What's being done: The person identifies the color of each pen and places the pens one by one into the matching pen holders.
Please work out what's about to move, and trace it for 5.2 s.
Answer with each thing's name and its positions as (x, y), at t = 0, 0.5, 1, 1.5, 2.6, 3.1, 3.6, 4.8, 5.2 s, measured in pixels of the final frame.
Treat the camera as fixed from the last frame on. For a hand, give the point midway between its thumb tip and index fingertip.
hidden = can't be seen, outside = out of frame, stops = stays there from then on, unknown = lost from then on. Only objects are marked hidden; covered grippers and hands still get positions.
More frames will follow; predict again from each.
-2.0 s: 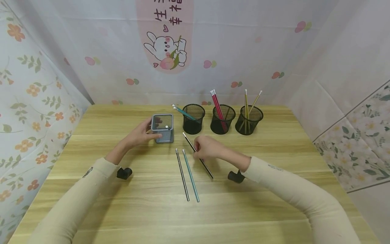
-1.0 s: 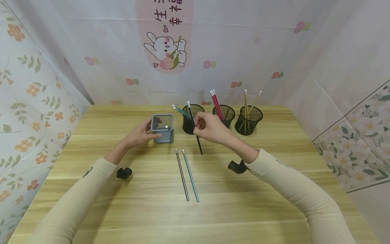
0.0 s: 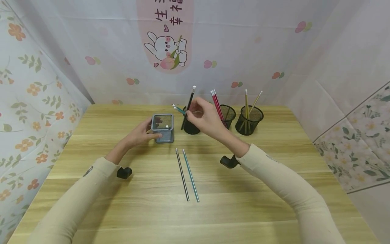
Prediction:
black pencil with white eraser: (188, 108) (182, 105) (178, 106) (172, 118) (168, 126) stops
right hand: (190, 112) (184, 108) (180, 108) (175, 118) (181, 133) (186, 149) (189, 164) stops

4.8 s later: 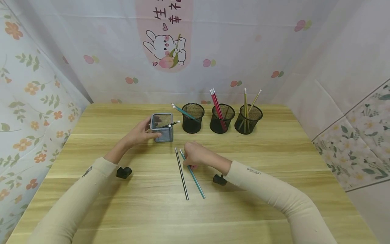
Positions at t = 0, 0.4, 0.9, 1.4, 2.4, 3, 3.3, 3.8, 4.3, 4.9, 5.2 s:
teal pencil with white eraser: (192, 174) (195, 174) (197, 158) (200, 139) (203, 107) (203, 100) (200, 104) (198, 110) (195, 114) (192, 117) hidden
right hand: (190, 164) (191, 163) (195, 147) (200, 128) (206, 100) (206, 95) (202, 100) (198, 103) (195, 110) (195, 113) (196, 114)

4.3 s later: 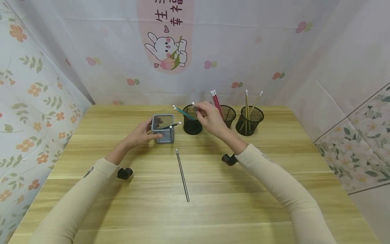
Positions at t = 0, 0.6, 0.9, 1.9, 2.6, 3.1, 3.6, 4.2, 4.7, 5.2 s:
black striped pencil with white eraser: (183, 175) (183, 175) (183, 175) (183, 175) (183, 175) (184, 174) (184, 174) (181, 172) (167, 152) (164, 130)
right hand: (196, 111) (196, 115) (197, 115) (190, 138) (180, 163) (182, 166) (182, 166) (175, 165) (166, 147) (164, 127)

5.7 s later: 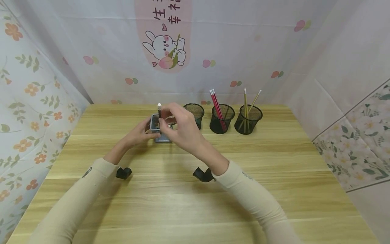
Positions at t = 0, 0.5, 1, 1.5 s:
right hand: (161, 117) (161, 113) (157, 118) (156, 123)

